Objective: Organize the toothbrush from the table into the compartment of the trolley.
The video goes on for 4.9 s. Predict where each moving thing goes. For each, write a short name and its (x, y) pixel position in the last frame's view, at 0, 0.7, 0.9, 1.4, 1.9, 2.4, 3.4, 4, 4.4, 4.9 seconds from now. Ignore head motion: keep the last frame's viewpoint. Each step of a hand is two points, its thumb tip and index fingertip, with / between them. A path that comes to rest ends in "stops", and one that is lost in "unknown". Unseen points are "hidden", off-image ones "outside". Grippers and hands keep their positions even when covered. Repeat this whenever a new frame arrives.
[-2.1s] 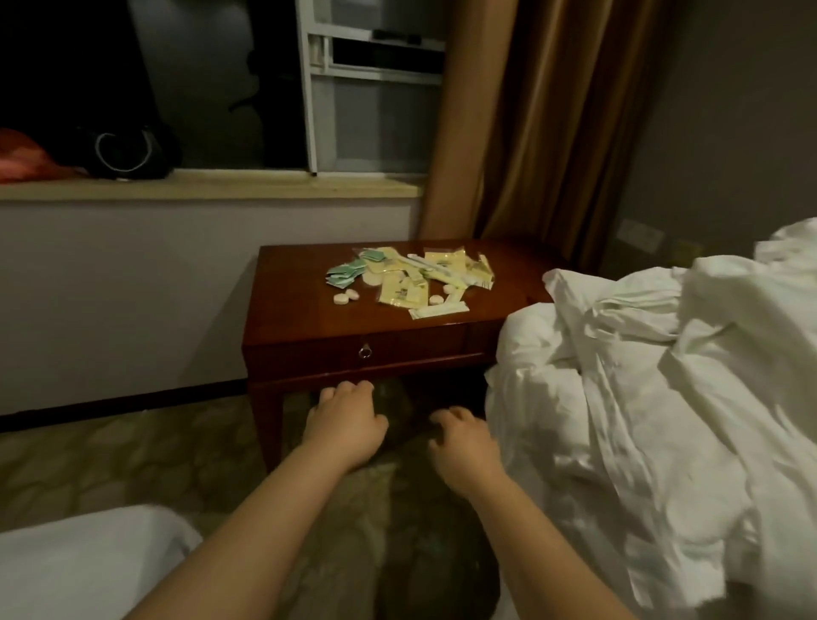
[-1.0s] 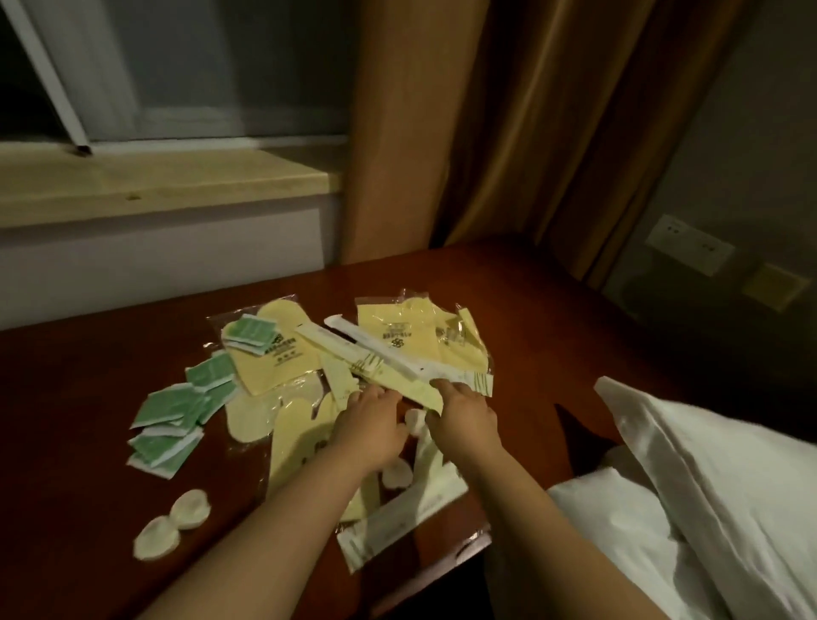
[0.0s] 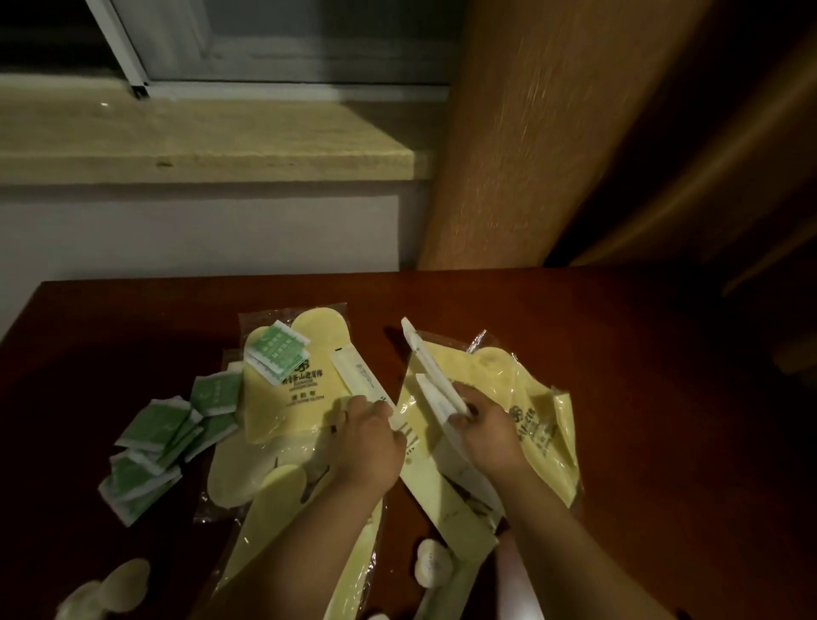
white toothbrush packets: (442, 386) (396, 416) (377, 443) (384, 447) outside hidden hidden hidden hidden hidden
left hand: (397, 419)/(392, 396) (409, 408)/(419, 408) (383, 436)/(377, 421) (388, 427)/(393, 412) outside unknown
right hand: (457, 410)/(449, 377) (421, 441)/(410, 431) (440, 508)/(442, 459) (403, 442)/(403, 392) outside unknown

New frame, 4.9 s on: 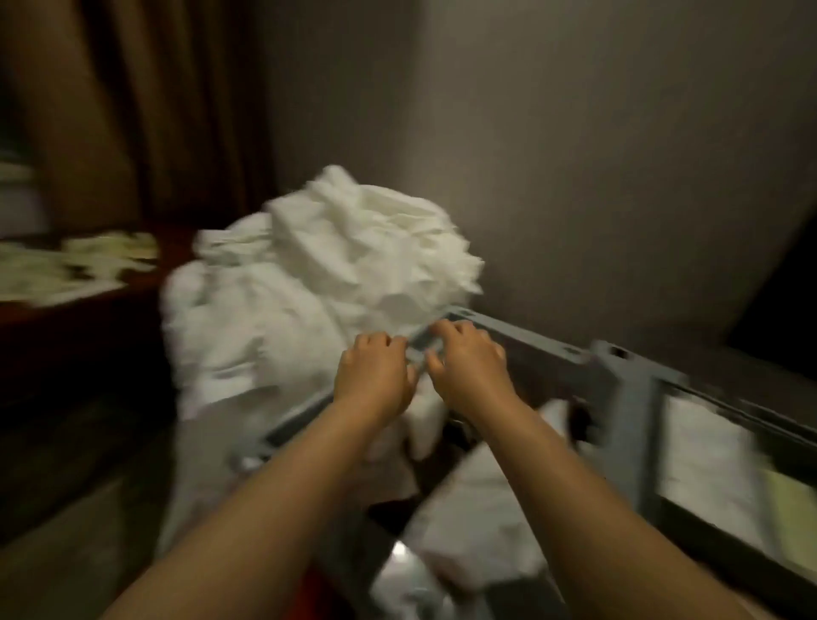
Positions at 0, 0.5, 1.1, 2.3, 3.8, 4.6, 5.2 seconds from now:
bunch of pale yellow toothbrush packets: (77, 293) (77, 293) (77, 293) (62, 293) (52, 276) outside outside
left hand: (414, 357)/(405, 337) outside outside (35, 283)/(37, 276) (41, 261)/(39, 263) outside outside
right hand: (426, 347)/(427, 321) outside outside (64, 286)/(67, 290) (78, 245)/(78, 248) (29, 256)/(44, 252) outside/(6, 248)

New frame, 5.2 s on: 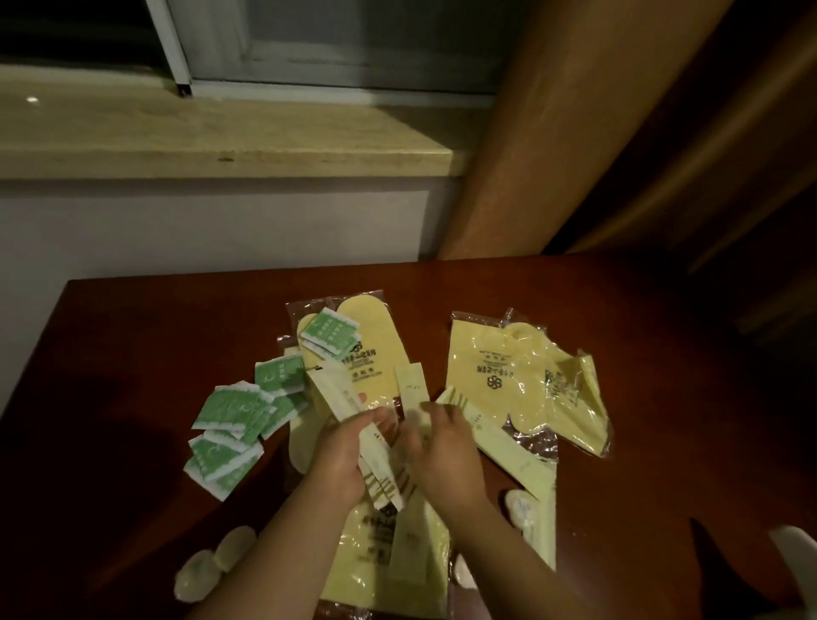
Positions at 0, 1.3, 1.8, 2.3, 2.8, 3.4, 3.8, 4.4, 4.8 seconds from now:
bunch of pale yellow toothbrush packets: (359, 437) (413, 475) outside hidden hidden hidden hidden hidden hidden
left hand: (386, 411)/(383, 397) (407, 459)/(411, 439) outside unknown
right hand: (403, 414)/(417, 395) (414, 474)/(414, 447) outside unknown

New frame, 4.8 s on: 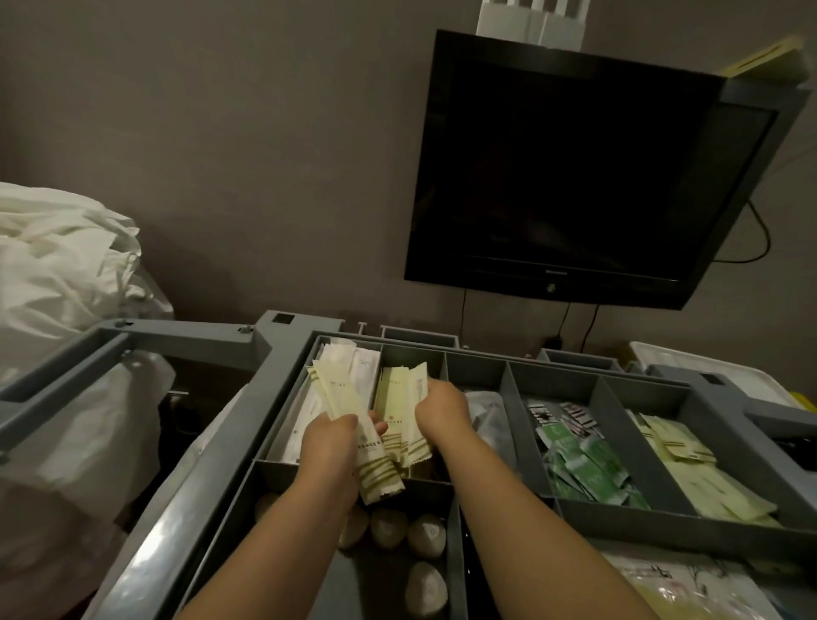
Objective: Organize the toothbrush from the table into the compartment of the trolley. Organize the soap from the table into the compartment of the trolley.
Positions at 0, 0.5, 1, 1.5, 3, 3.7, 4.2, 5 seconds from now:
bunch of pale yellow toothbrush packets: (357, 428) (388, 426) (345, 441) (416, 390) hidden hidden hidden hidden
left hand: (356, 420)/(362, 409) (390, 402)/(383, 385) (347, 420)/(353, 409) (418, 380)/(399, 374) unknown
right hand: (425, 401)/(420, 392) (374, 395)/(385, 378) (434, 402)/(434, 373) (408, 405)/(420, 380) unknown

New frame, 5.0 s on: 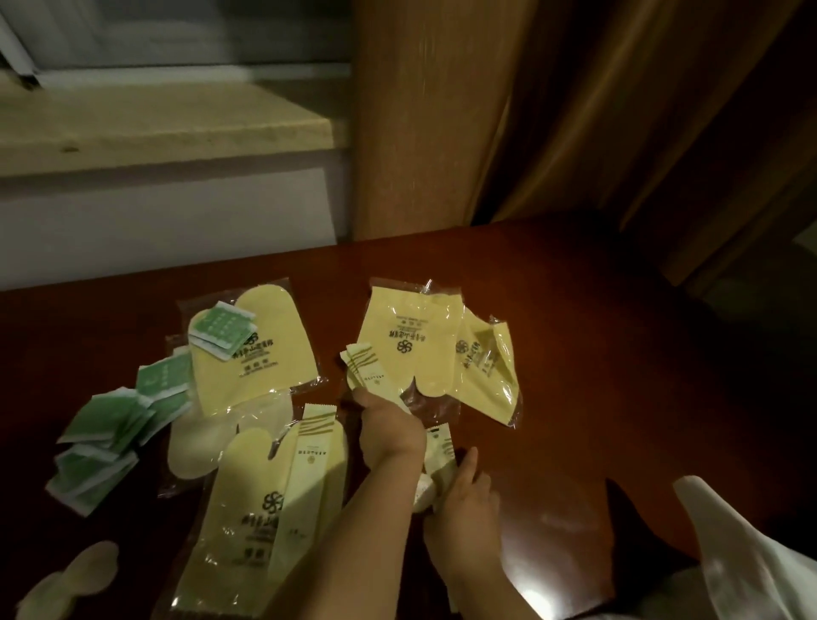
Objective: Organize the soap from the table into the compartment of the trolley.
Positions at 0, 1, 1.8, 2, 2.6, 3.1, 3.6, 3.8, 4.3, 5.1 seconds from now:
bunch of yellow striped toothbrush packets: (380, 390) (321, 458) outside hidden hidden hidden hidden hidden hidden hidden
left hand: (397, 417)/(357, 393) (309, 486)/(321, 450) outside unknown
right hand: (439, 494)/(478, 438) (323, 450)/(316, 438) outside unknown

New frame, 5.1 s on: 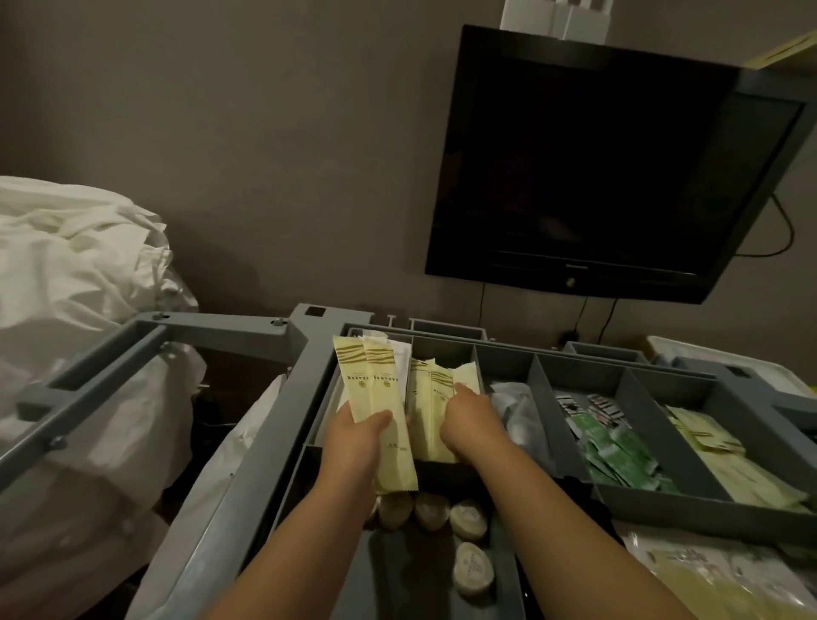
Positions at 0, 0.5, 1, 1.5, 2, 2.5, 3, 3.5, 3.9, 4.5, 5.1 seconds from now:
bunch of yellow striped toothbrush packets: (377, 413) (425, 411) (409, 402) (436, 407) (438, 387) hidden hidden hidden hidden hidden hidden
left hand: (387, 409)/(382, 387) (426, 412)/(440, 393) (412, 400)/(417, 390) (410, 389)/(410, 362) (417, 425)/(419, 409) unknown
right hand: (446, 423)/(455, 387) (446, 384)/(451, 357) (452, 383)/(445, 378) (445, 394)/(434, 372) (422, 415)/(428, 376) unknown

